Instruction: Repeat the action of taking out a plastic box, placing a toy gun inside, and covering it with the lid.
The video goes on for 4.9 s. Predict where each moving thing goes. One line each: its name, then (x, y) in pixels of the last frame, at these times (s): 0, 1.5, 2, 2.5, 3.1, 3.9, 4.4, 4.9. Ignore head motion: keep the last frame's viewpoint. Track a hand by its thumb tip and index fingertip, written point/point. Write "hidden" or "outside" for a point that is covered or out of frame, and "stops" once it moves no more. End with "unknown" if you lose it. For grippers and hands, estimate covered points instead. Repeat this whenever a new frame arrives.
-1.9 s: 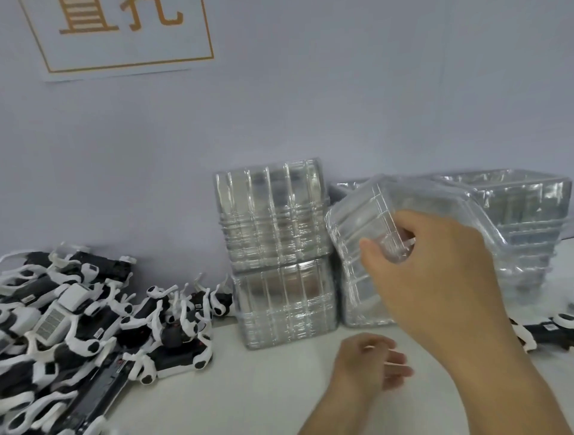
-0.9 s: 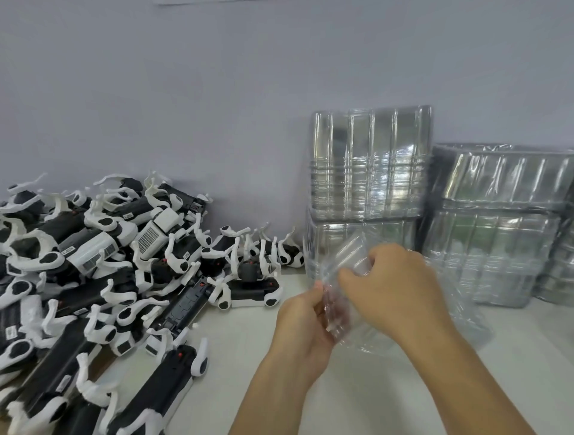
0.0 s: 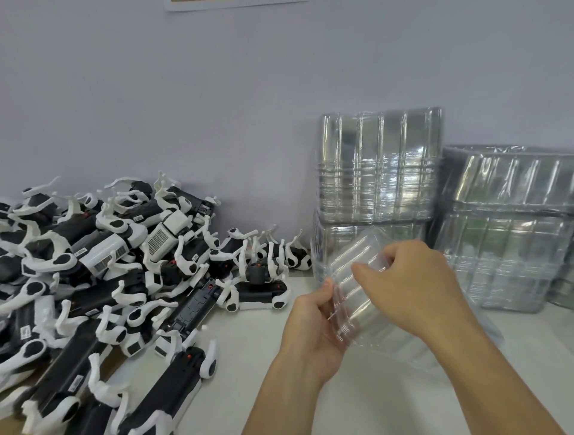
stack of clear plastic trays: (404, 303) (404, 302) (409, 293) (414, 295) (411, 294) (503, 260) (476, 303) (475, 314)
single clear plastic tray: hidden hidden hidden hidden (396, 302) (360, 332) (358, 337) (357, 338)
left hand: (339, 282)/(355, 282) (344, 266)/(365, 271) (331, 263)/(357, 268) (345, 282)/(358, 274) (356, 273)/(354, 276) (286, 273)/(290, 294) (307, 304)/(285, 282) (307, 308)/(285, 287)
right hand: (357, 261)/(392, 280) (359, 258)/(404, 275) (383, 246)/(408, 269) (375, 244)/(413, 277) (358, 257)/(394, 270) (483, 205)/(492, 202) (426, 275)/(463, 270) unknown

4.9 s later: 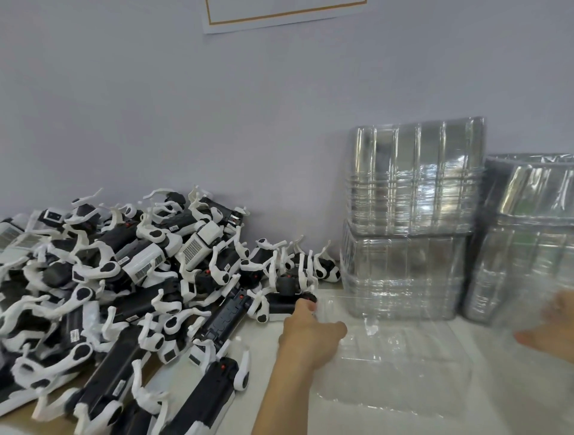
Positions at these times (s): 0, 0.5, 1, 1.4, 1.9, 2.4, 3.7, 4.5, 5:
stack of clear plastic trays: (550, 343) (567, 367) stops
single clear plastic tray: (393, 357) (396, 328) (390, 287) (405, 287) (397, 310) (390, 358) (398, 362) stops
black and white toy: (287, 283) (287, 283) (287, 283) (287, 283) (287, 283) (287, 283) (293, 271) (422, 236) (423, 262)
left hand: (339, 323)/(316, 300) (361, 300)/(343, 281) (381, 257)/(348, 203) (371, 265)/(333, 232) (355, 271)/(354, 265) (353, 283)/(343, 271) (285, 268)/(293, 252) (404, 275)/(401, 271) (339, 300)/(345, 281)

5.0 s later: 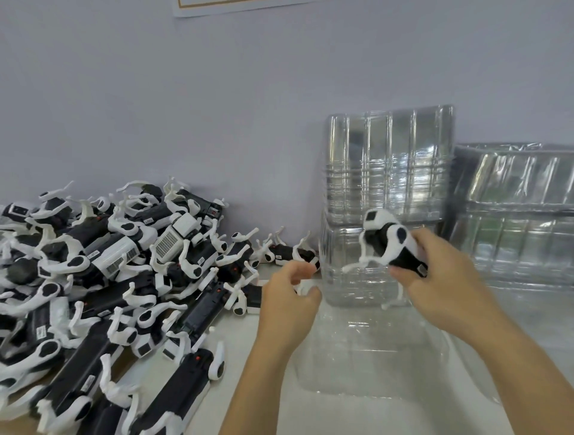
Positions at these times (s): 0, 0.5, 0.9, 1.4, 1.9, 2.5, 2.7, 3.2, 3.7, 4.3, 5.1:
single clear plastic tray: (370, 345) (369, 341) (367, 340) (372, 340) (388, 342) (384, 342) (382, 345) stops
black and white toy: (395, 248) (358, 299) (352, 303) (361, 304) (378, 300) (373, 306) (373, 309) (371, 314) (369, 316) stops
left hand: (314, 289)/(320, 270) (309, 298)/(322, 276) (310, 296)/(324, 280) (316, 290)/(327, 276) (342, 284)/(345, 262) (335, 289)/(340, 283) (335, 293)/(337, 288) (337, 295)/(335, 286) (331, 311)/(334, 286) (330, 316)/(335, 285) (329, 317)/(334, 286)
right hand: (385, 266)/(393, 253) (370, 309)/(350, 285) (362, 314)/(344, 292) (373, 320)/(351, 295) (384, 320)/(365, 294) (380, 318)/(360, 293) (381, 319)/(359, 295) (374, 321)/(355, 301) (375, 323)/(355, 306) (377, 325)/(362, 302) (331, 317)/(337, 312)

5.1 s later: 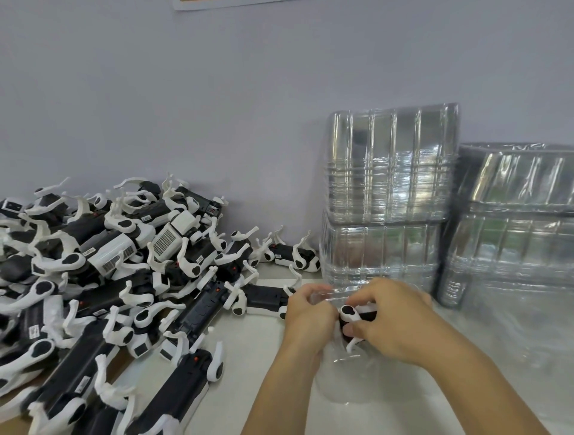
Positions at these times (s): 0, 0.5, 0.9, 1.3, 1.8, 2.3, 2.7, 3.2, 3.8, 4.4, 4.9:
left hand: (330, 317)/(335, 285) (330, 316)/(336, 284) (328, 315)/(337, 284) (327, 316)/(336, 285) (327, 316)/(336, 285) (327, 315)/(336, 286) (327, 315)/(336, 286) (327, 316)/(337, 286) (327, 315)/(337, 286) (337, 289)/(337, 281) (355, 293)/(340, 280)
right hand: (333, 317)/(339, 313) (367, 281)/(365, 275) (397, 307)/(393, 300) (397, 309)/(392, 296) (410, 313)/(408, 304) (425, 312)/(410, 311) (398, 311)/(404, 308) (384, 304)/(398, 288) (336, 317)/(344, 308) (400, 299)/(393, 299) (396, 298)/(386, 302)

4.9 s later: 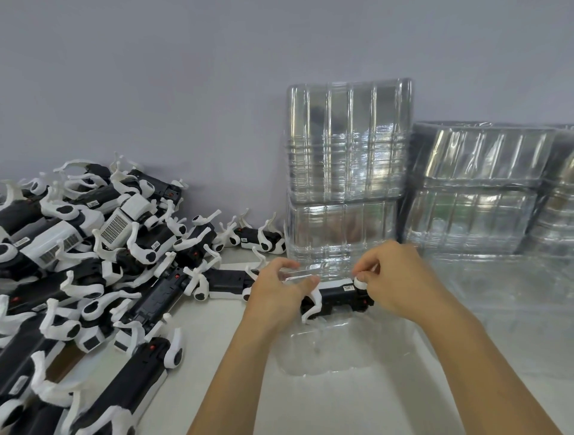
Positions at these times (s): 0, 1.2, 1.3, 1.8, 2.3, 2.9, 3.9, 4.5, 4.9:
single clear plastic tray: (341, 317) (343, 315) (344, 316) (352, 292) (365, 219) (364, 215) (238, 177) (253, 183) (257, 182)
black and white toy: (336, 297) (341, 296) (340, 296) (350, 282) (358, 203) (358, 200) (256, 172) (270, 176) (274, 178)
left hand: (316, 271)/(302, 259) (382, 343)/(360, 288) (374, 354)/(358, 287) (373, 325)/(364, 261) (370, 279)/(364, 203) (374, 264)/(364, 195) (211, 181)/(265, 185) (228, 185)/(276, 189) (230, 188)/(282, 192)
right hand: (356, 273)/(345, 278) (364, 260)/(344, 251) (363, 258)/(344, 250) (373, 230)/(357, 226) (394, 183)/(405, 137) (395, 182)/(409, 132) (294, 210)/(285, 192) (299, 215)/(297, 204) (301, 220)/(303, 211)

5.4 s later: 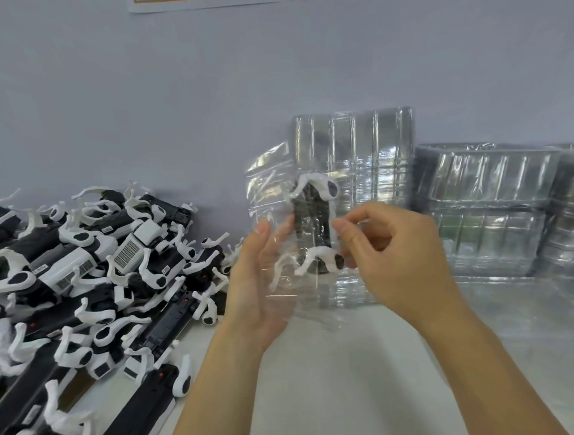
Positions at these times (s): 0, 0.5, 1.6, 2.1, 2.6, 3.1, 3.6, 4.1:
single clear plastic tray: (296, 231) (306, 251) (307, 248) (273, 223) (265, 223) (319, 242) (352, 308) (350, 333)
black and white toy: (314, 223) (327, 236) (328, 234) (291, 216) (288, 218) (320, 238) (348, 299) (347, 323)
left hand: (281, 220)/(311, 219) (285, 236)/(316, 233) (288, 231)/(315, 228) (247, 226)/(293, 224) (243, 226)/(285, 222) (301, 249)/(316, 227) (366, 354)/(361, 277) (369, 382)/(360, 301)
right hand: (335, 220)/(334, 232) (342, 207)/(343, 185) (343, 207)/(344, 183) (310, 251)/(312, 235) (306, 258)/(306, 241) (389, 237)/(368, 227) (367, 273)/(363, 245) (382, 292)/(376, 258)

